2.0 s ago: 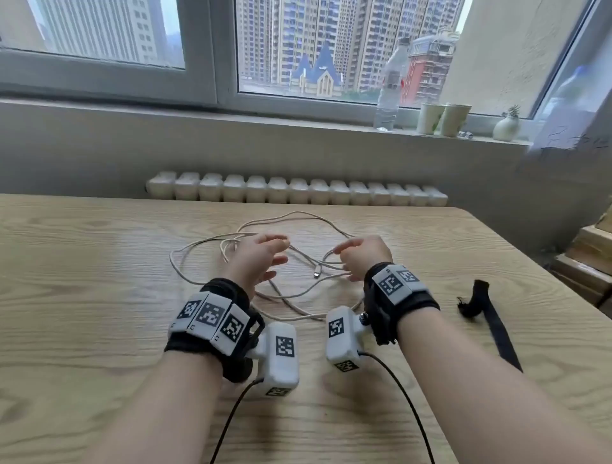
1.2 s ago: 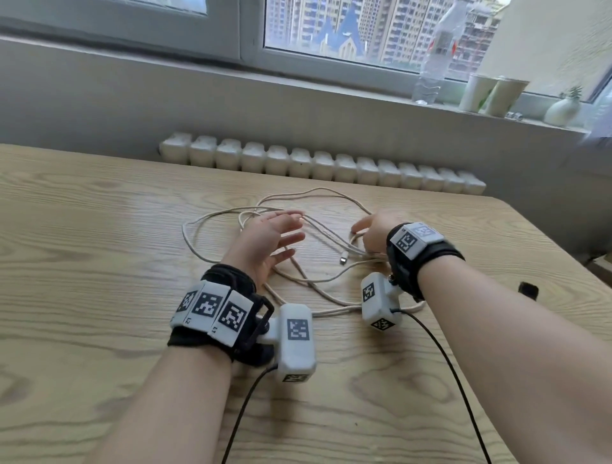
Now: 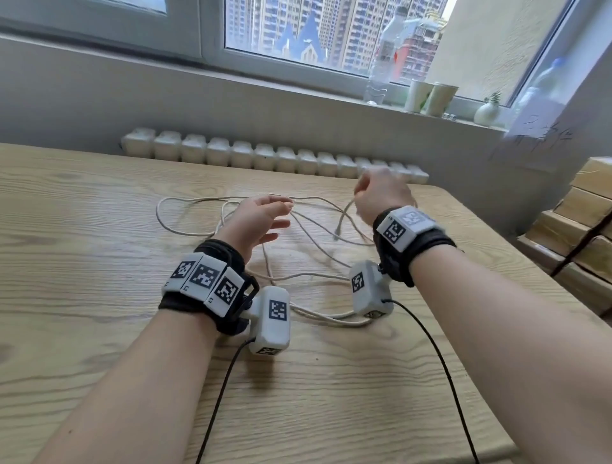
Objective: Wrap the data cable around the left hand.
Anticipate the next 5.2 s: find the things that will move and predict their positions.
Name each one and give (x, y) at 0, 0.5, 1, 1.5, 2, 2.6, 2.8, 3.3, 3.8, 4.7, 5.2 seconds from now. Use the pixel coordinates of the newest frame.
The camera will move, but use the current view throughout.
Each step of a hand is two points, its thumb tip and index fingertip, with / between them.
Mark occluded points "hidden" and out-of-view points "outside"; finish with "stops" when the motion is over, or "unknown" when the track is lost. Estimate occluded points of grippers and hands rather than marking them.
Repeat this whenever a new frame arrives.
white data cable: (306, 239) (299, 228) (305, 224) (279, 223) (276, 227) (298, 237) (298, 234) (298, 232) (285, 223) (291, 234) (299, 234)
left hand: (291, 205)/(297, 203) (290, 187)/(278, 193) (289, 194)/(308, 197) (281, 199)/(287, 175) (275, 210)/(282, 179) (294, 237)/(328, 234) (306, 219)/(330, 229) (290, 179)/(319, 185) (280, 177)/(299, 164) (282, 175)/(308, 203) (307, 194)/(331, 229)
right hand: (361, 194)/(350, 198) (324, 200)/(318, 204) (348, 182)/(347, 176) (289, 228)/(277, 213) (295, 234)/(279, 223) (321, 193)/(325, 185) (326, 193)/(330, 195) (314, 199)/(314, 200) (283, 221)/(278, 235) (301, 200)/(301, 188) (320, 189)/(330, 181)

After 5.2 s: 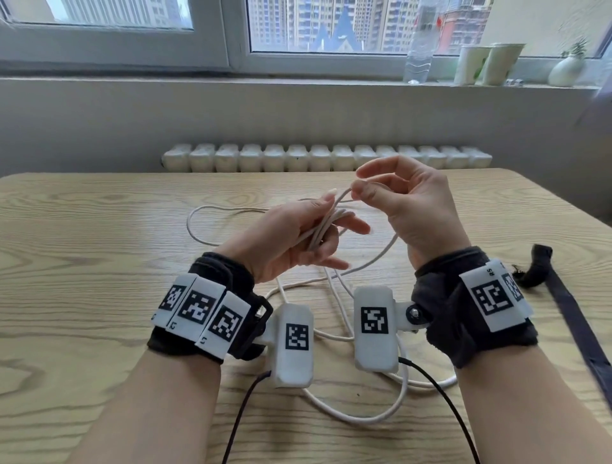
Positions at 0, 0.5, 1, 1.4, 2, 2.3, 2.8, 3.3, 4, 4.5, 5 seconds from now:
white data cable: (323, 244) (314, 230) (296, 224) (302, 230) (315, 248) (312, 243) (301, 210) (291, 219) (306, 223) (316, 212) (319, 213)
left hand: (334, 194)/(367, 233) (293, 154)/(348, 159) (250, 146)/(296, 149) (274, 155)/(310, 168) (321, 182)/(358, 232) (314, 175)/(368, 224) (257, 142)/(315, 142) (256, 157)/(298, 155) (300, 173)/(325, 191) (335, 217)/(330, 230) (295, 180)/(299, 197)
right hand: (349, 186)/(361, 175) (347, 186)/(347, 192) (292, 236)/(285, 236) (323, 209)/(314, 197) (343, 187)/(348, 175) (344, 179)/(350, 179) (314, 233)/(307, 213) (306, 260)/(293, 241) (331, 231)/(328, 206) (339, 228)/(343, 205) (357, 227)/(353, 219)

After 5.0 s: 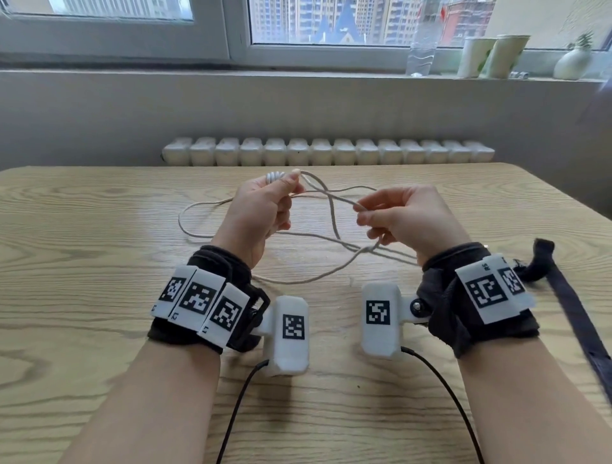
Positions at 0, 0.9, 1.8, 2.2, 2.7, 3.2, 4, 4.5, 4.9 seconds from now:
white data cable: (320, 206) (325, 208) (320, 219) (315, 227) (316, 212) (315, 185) (339, 206) (331, 178) (306, 167)
left hand: (296, 173)/(300, 190) (315, 171)/(323, 189) (319, 163)/(333, 178) (332, 179)/(340, 198) (319, 158)/(364, 160) (309, 130)/(324, 125) (339, 152)/(324, 160) (282, 30)/(286, 43) (284, 27)/(291, 40)
right hand: (358, 221)/(354, 212) (337, 206)/(340, 212) (341, 211)/(339, 195) (350, 189)/(351, 186) (338, 235)/(331, 229) (317, 233)/(288, 216) (364, 206)/(353, 199) (403, 205)/(387, 203) (326, 203)/(325, 191)

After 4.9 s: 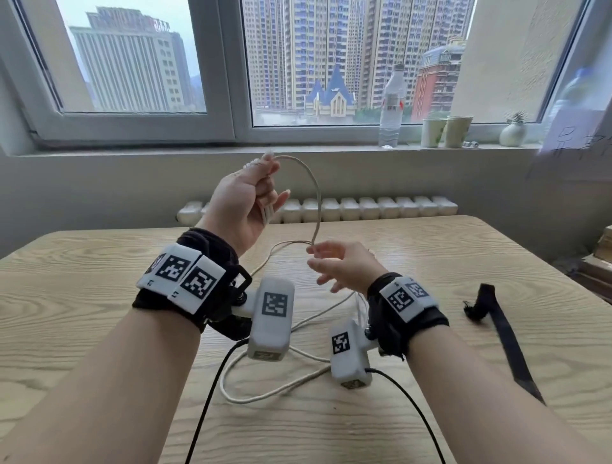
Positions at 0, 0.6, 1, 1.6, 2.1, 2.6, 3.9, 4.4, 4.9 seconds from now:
white data cable: (292, 239) (282, 247) (292, 247) (286, 256) (275, 258) (285, 275) (279, 272) (295, 275) (288, 272)
left hand: (273, 158)/(278, 168) (286, 199)/(277, 212) (295, 202)/(320, 214) (277, 222)/(300, 216) (255, 226)/(275, 223) (293, 244)/(306, 246) (265, 228)/(269, 242) (282, 232)/(292, 257) (278, 232)/(289, 230)
right hand: (308, 263)/(309, 252) (303, 216)/(303, 214) (313, 212)/(318, 217) (303, 257)/(295, 255) (280, 281)/(275, 278) (310, 277)/(305, 263) (301, 280)/(296, 259) (336, 248)/(337, 250) (302, 279)/(299, 278)

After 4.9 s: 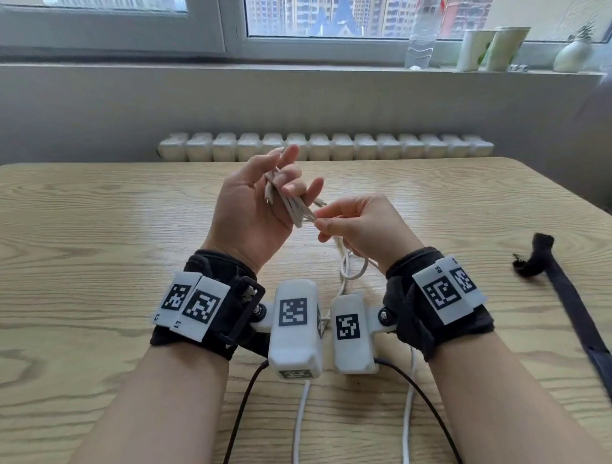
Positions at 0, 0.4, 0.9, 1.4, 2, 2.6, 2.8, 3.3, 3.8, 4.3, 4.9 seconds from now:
white data cable: (297, 210) (299, 182) (273, 172) (272, 185) (271, 178) (280, 177) (279, 176) (181, 180) (264, 166) (294, 181) (246, 164)
left hand: (285, 151)/(301, 149) (300, 130)/(302, 119) (276, 123)/(280, 121) (278, 131)/(295, 160) (259, 133)/(251, 151) (288, 135)/(302, 142) (285, 130)/(290, 143) (162, 138)/(158, 135) (287, 151)/(272, 156) (322, 186)/(313, 190) (265, 145)/(256, 157)
right hand: (315, 221)/(311, 220) (311, 210)/(304, 202) (286, 206)/(273, 193) (311, 196)/(302, 179) (324, 153)/(330, 153) (297, 183)/(302, 181) (293, 180)/(300, 185) (360, 188)/(365, 182) (326, 177)/(327, 177) (327, 205)/(326, 188) (340, 155)/(341, 154)

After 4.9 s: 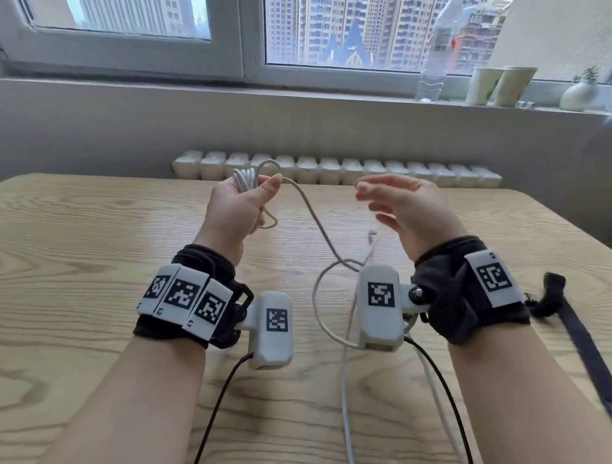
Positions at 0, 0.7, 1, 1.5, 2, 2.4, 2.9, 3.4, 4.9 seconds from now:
white data cable: (263, 191) (259, 190) (223, 192) (235, 190) (290, 208) (294, 213) (326, 235) (312, 201) (319, 225)
left hand: (282, 174)/(273, 185) (259, 151)/(256, 161) (212, 159)/(211, 166) (259, 179)/(248, 181) (305, 218)/(303, 210) (309, 207)/(304, 216) (334, 198)/(322, 218) (296, 165)/(316, 164) (315, 191)/(298, 207)
right hand: (356, 188)/(357, 187) (295, 241)/(299, 227) (342, 228)/(341, 227) (378, 230)/(378, 223) (346, 234)/(351, 239) (369, 224)/(379, 199) (355, 202)/(350, 201) (303, 248)/(295, 252) (358, 198)/(358, 203)

